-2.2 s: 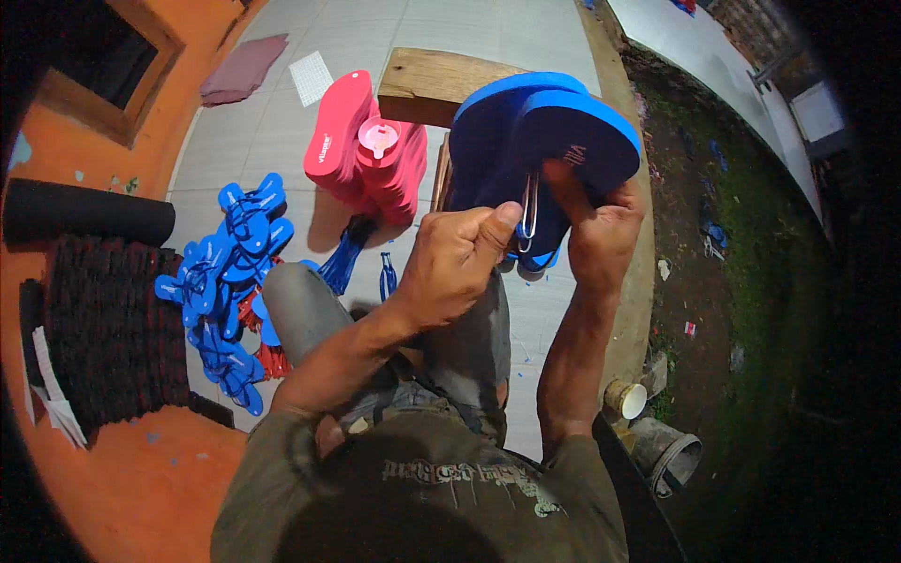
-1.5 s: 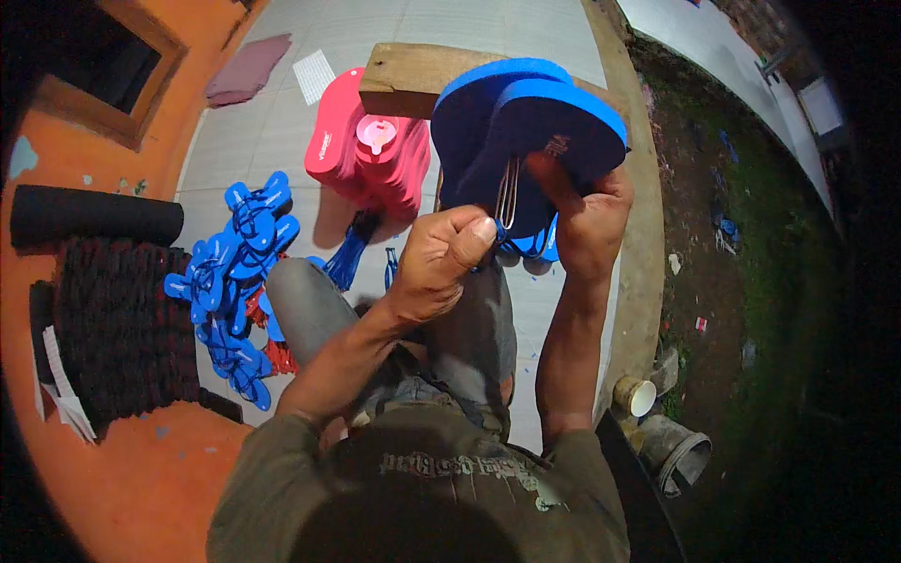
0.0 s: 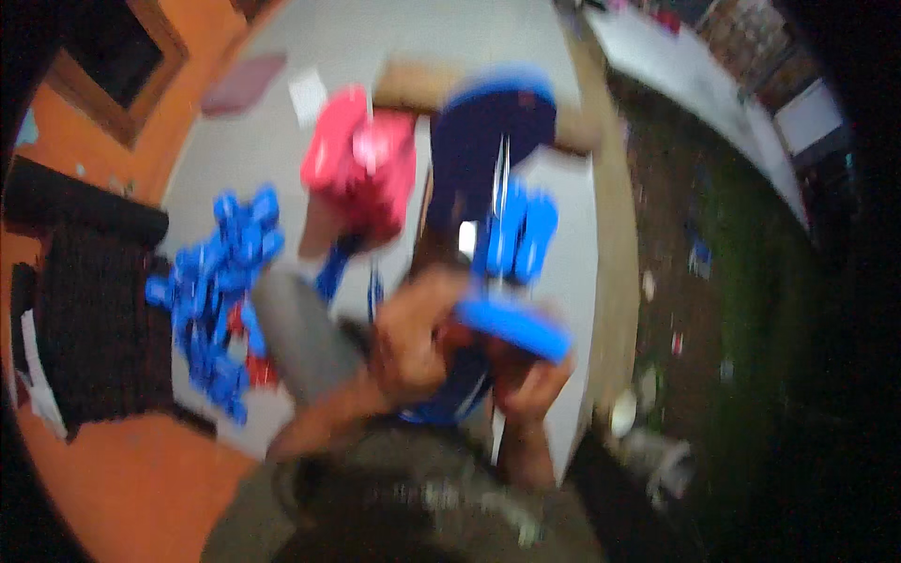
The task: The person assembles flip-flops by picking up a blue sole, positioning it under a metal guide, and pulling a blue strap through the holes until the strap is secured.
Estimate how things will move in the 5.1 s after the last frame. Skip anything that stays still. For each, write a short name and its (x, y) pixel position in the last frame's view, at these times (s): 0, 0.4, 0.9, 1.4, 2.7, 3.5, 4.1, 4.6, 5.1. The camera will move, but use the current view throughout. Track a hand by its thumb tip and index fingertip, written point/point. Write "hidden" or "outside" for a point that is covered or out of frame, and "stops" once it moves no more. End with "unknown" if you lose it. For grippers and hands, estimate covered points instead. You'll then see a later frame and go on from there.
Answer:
blue flip-flop: (486, 352) (488, 308) (424, 336) (313, 286) (386, 336) stops
blue flip-flop sole: (481, 141) (481, 141) (481, 141) (481, 141) (481, 141) (489, 142) (489, 190) (485, 302) (453, 273)
blue strap: hidden hidden hidden hidden (429, 303) (321, 228) (407, 319) (470, 380) (457, 387)
left hand: (453, 279)/(474, 260) (474, 313)/(448, 308) (404, 353)/(391, 345) (265, 284)/(269, 276) (374, 270)/(391, 261) (478, 229)/(481, 217) (524, 132)/(507, 131) (444, 353)/(433, 330) (358, 266)/(413, 249)
right hand: (518, 299)/(518, 273) (490, 302)/(501, 286) (467, 278)/(471, 270) (417, 333)/(422, 317) (442, 329)/(446, 317) (513, 100)/(521, 100) (537, 136)/(524, 141) (492, 323)/(508, 297) (507, 310)/(526, 286)

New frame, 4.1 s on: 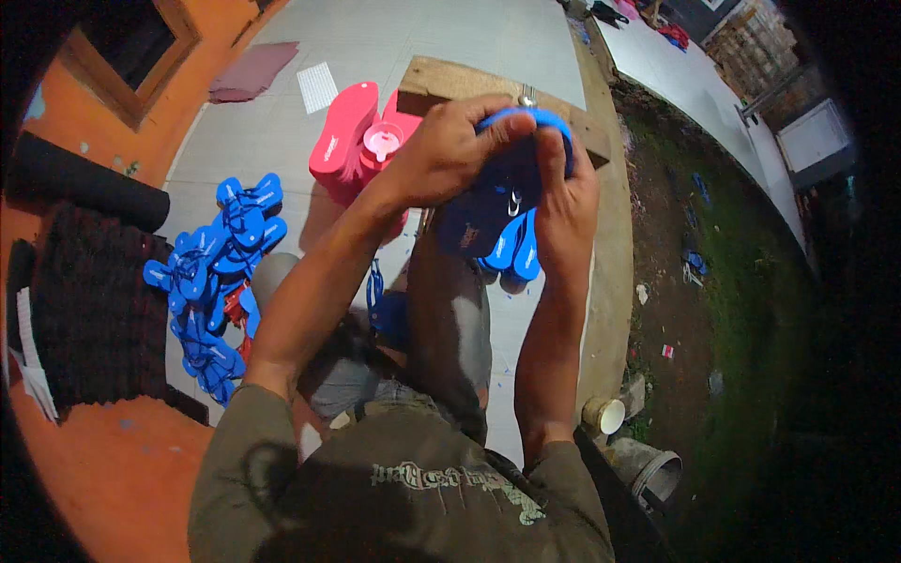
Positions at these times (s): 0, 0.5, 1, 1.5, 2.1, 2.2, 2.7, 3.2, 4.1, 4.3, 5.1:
blue flip-flop sole: (500, 183) (489, 293) (457, 263) (481, 290) (503, 268) (515, 233) (494, 152) (494, 152) (505, 149) (521, 142) (506, 150)
blue strap: (416, 301) (472, 364) (457, 372) hidden hidden hidden (437, 233) (458, 264) (493, 258) (495, 255) (506, 236)
left hand: (537, 130)/(519, 130) (449, 335)/(437, 315) (366, 250)/(420, 237) (475, 283)/(478, 254) (485, 261)/(492, 224) (505, 244)/(488, 194) (436, 214)/(424, 214) (415, 297)/(414, 284) (523, 103)/(492, 87) (561, 100)/(521, 98) (559, 103)/(533, 94)
right hand: (548, 135)/(534, 139) (495, 310)/(511, 286) (508, 300)/(527, 277) (494, 280)/(505, 255) (523, 259)/(528, 235) (539, 243)/(547, 226) (442, 244)/(450, 238) (491, 334)/(489, 311) (545, 225)/(532, 215) (514, 192)/(505, 203) (529, 241)/(500, 232)

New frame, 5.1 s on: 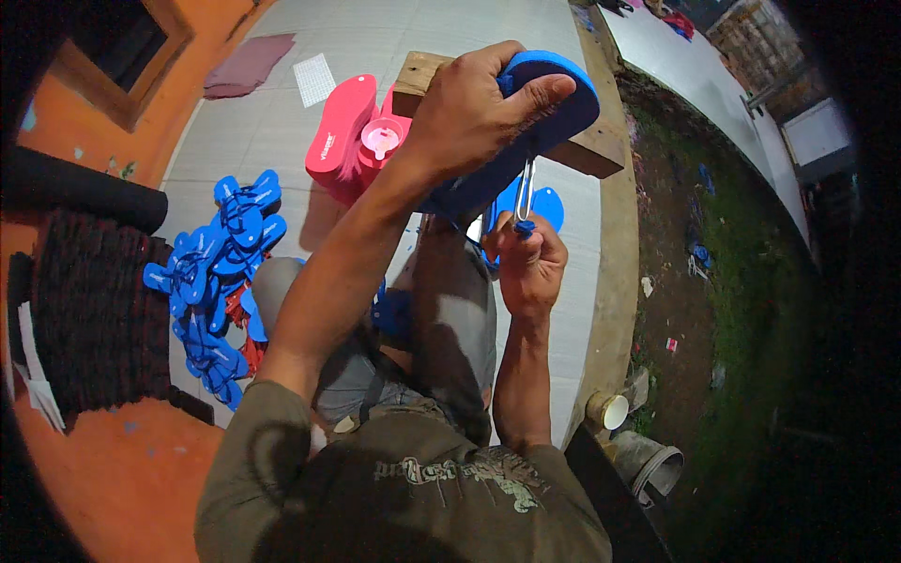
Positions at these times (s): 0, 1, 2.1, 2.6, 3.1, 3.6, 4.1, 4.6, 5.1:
blue flip-flop sole: (507, 141) (477, 425) (557, 167) (539, 256) (550, 233) (556, 122) (562, 124) (555, 145) (571, 150)
blue strap: (507, 236) hidden (465, 164) (455, 162) (446, 160) (438, 158) (523, 187) hidden hidden
left hand: (566, 91)/(537, 81) (478, 281)/(488, 247) (538, 137)/(511, 112) (495, 221)/(507, 184) (509, 164)/(517, 145) (434, 149)/(427, 147) (527, 200)/(510, 191) (517, 116)/(507, 115) (546, 95)/(550, 74)
right hand: (532, 242)/(500, 231) (521, 283)/(520, 254) (558, 161)/(594, 130) (538, 226)/(574, 214) (563, 185)/(582, 173) (555, 108)/(577, 87) (561, 108)/(583, 84) (562, 141)/(575, 108) (590, 140)/(593, 121)

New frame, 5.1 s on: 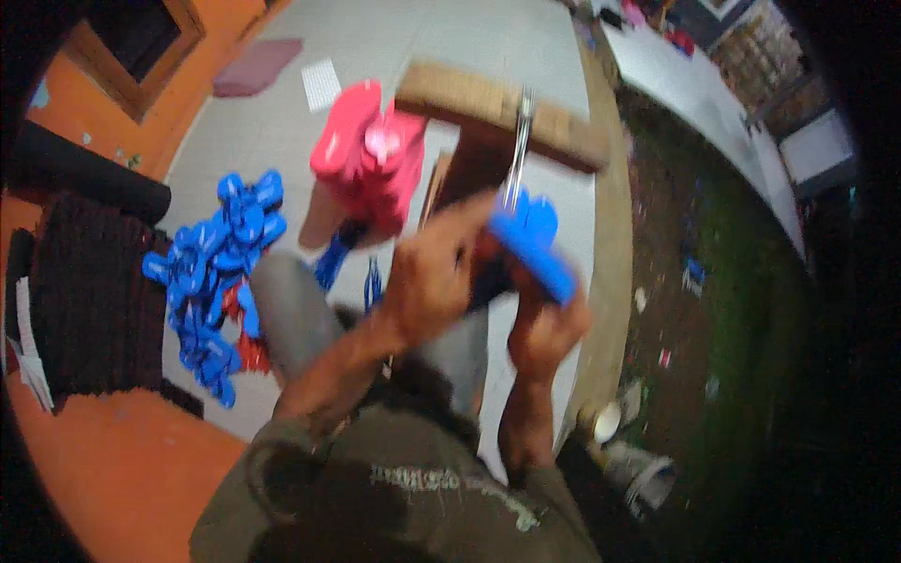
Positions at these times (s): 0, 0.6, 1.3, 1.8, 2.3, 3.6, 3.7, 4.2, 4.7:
blue flip-flop: hidden hidden (385, 300) (429, 292) (435, 362) (182, 261) (191, 261) (203, 281) (203, 281)
blue flip-flop sole: (521, 260) (489, 270) (353, 229) (312, 223) (416, 332) (195, 264) (212, 264) (209, 257) (204, 247)
blue strap: hidden hidden (317, 221) (287, 213) (414, 327) (197, 259) (214, 261) (206, 252) (195, 240)
blue flip-flop sole: (541, 222) (541, 222) (541, 222) (541, 222) (541, 222) (541, 222) (541, 222) (541, 222) (527, 243)
left hand: (489, 237)/(498, 209) (451, 285)/(457, 246) (286, 226)/(293, 225) (273, 208)/(272, 205) (413, 288)/(411, 284) (169, 285)/(173, 283) (180, 302)/(188, 301) (235, 224)/(204, 207) (256, 249)/(250, 239)
right hand: (527, 268)/(536, 244) (486, 287)/(493, 261) (401, 278)/(407, 258) (455, 273)/(471, 261) (476, 322)/(482, 312) (479, 341)/(485, 295) (439, 327)/(475, 293) (485, 251)/(509, 234) (525, 274)/(544, 279)

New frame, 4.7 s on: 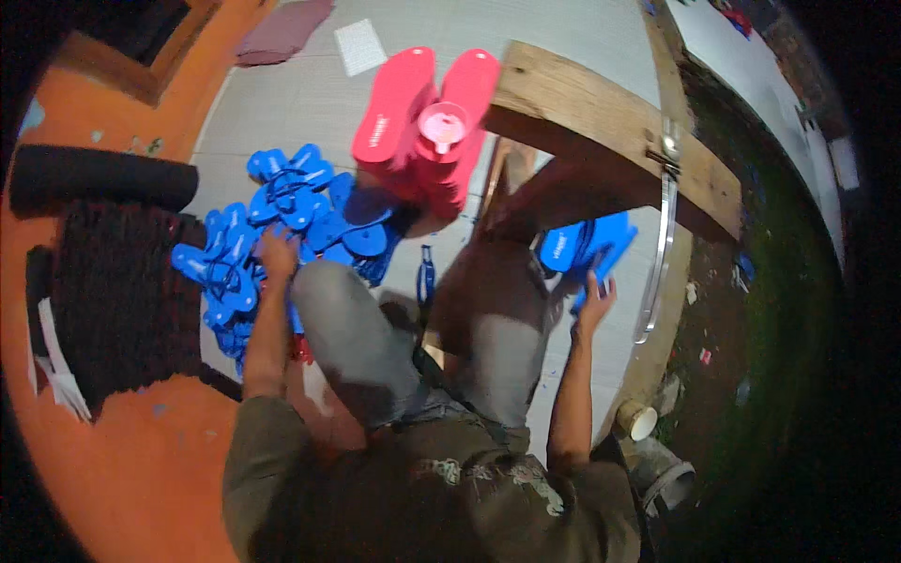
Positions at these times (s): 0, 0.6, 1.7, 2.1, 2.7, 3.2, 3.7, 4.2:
blue flip-flop sole: (605, 263) (604, 326) (421, 339) (548, 414) (605, 360) (596, 171) stops
blue flip-flop sole: hidden hidden (607, 246) (607, 246) (607, 246) (607, 246) (619, 250) (562, 318)
pair of blue flip-flops: (338, 225) (323, 218) (306, 245) stops
left hand: (297, 240)/(289, 229) (313, 236)/(301, 218) (414, 326)/(411, 298) (531, 405)/(539, 367) (568, 357)/(587, 335) (526, 237)/(467, 215) (507, 329)/(496, 308) (535, 345)/(512, 334)
right hand: (592, 275)/(609, 277) (599, 338)/(609, 333) (426, 400)/(459, 339) (549, 406)/(568, 371) (607, 384)/(632, 351) (674, 229)/(688, 232) (601, 281)/(623, 279) (493, 386)/(543, 334)

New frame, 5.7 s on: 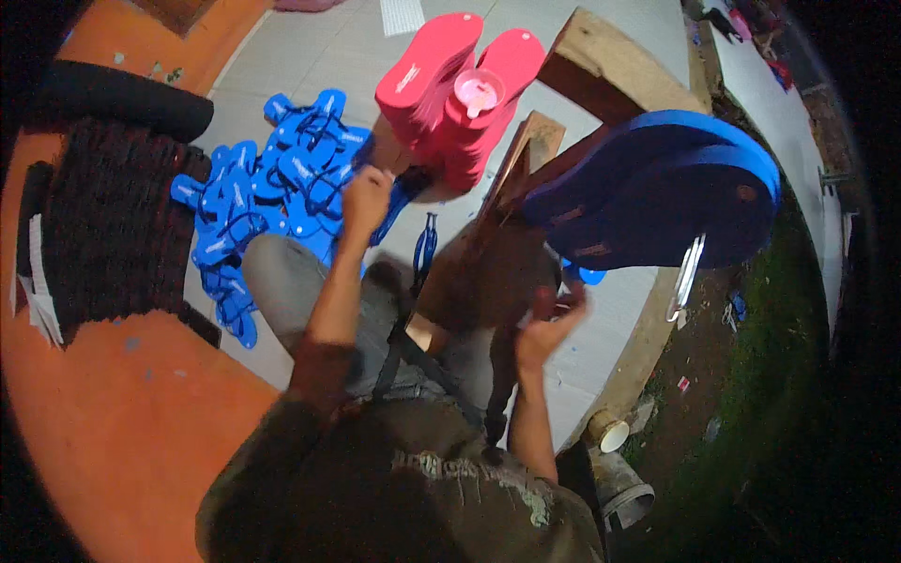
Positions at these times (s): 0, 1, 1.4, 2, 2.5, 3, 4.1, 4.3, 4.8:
blue strap: (425, 251) (471, 268) (512, 388) (469, 244) (491, 315) (481, 327) (434, 309) (456, 312) (635, 315)
left hand: (390, 173)/(383, 183) (462, 275)/(465, 255) (458, 241)/(453, 230) (458, 289)/(458, 281) (485, 294)/(489, 317) (491, 300)/(495, 314) (441, 267)/(440, 257) (464, 284)/(466, 261) (471, 324)/(461, 257)
right hand: (546, 291)/(573, 285) (480, 276)/(479, 265) (576, 362)/(553, 382) (461, 267)/(466, 256) (536, 290)/(505, 296) (529, 291)/(506, 291) (474, 268)/(485, 262) (490, 271)/(485, 264) (657, 297)/(632, 284)

